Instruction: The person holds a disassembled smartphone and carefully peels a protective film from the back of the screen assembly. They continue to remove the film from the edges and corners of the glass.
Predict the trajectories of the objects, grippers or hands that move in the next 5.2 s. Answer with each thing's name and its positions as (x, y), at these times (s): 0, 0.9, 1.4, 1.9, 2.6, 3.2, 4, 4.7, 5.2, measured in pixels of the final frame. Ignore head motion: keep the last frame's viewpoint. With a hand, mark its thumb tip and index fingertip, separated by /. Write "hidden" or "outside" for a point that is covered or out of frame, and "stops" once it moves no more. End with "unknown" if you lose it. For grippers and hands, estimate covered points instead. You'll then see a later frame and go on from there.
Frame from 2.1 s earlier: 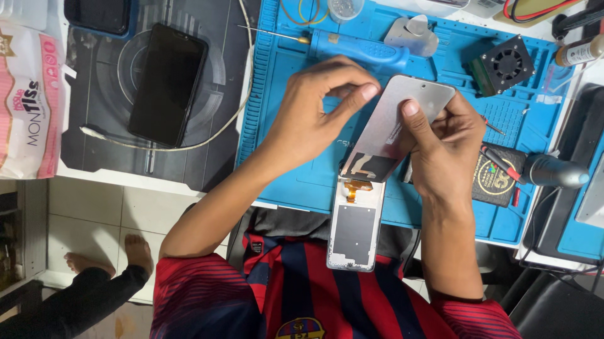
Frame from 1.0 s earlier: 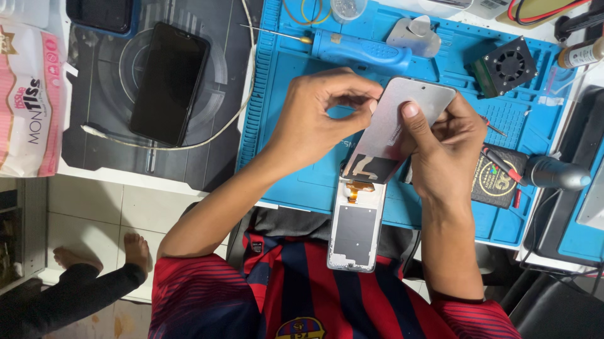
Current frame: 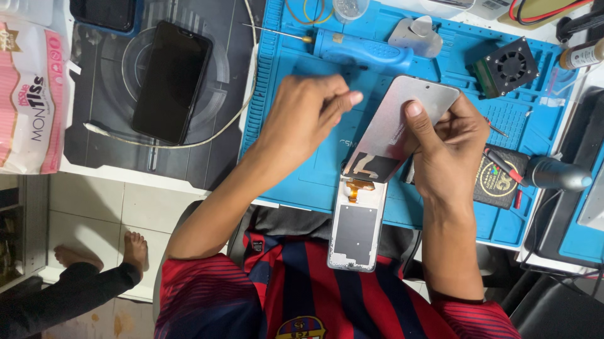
left hand: (357, 95)/(338, 109) (371, 110)/(373, 104) (371, 108)/(368, 103) (372, 107)/(373, 104) (369, 110)/(373, 106) (371, 118)/(372, 110) (370, 113)/(368, 109) (369, 108)/(375, 104) (340, 85)/(341, 93)

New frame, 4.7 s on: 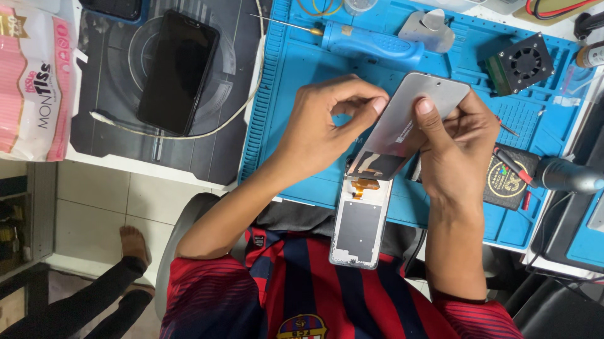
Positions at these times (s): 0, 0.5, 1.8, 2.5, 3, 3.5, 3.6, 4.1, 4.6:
left hand: (378, 105)/(385, 102) (349, 81)/(349, 89) (373, 116)/(379, 102) (367, 120)/(384, 101) (352, 98)/(356, 93) (368, 119)/(372, 109) (371, 122)/(374, 112) (353, 120)/(345, 122) (370, 116)/(374, 112)

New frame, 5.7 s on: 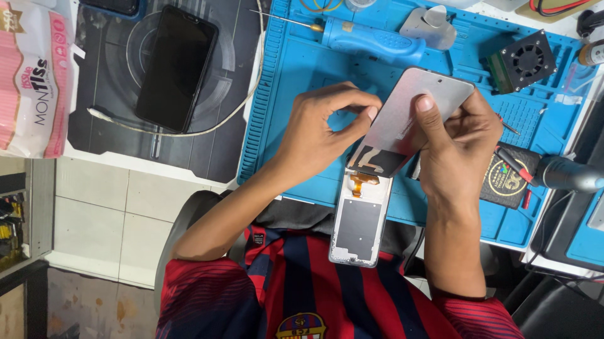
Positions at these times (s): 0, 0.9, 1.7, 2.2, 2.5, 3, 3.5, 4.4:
left hand: (375, 110)/(377, 105) (366, 127)/(381, 103) (369, 128)/(372, 124) (369, 129)/(371, 126) (363, 130)/(370, 125) (361, 119)/(360, 120) (351, 110)/(349, 103) (364, 123)/(367, 117)

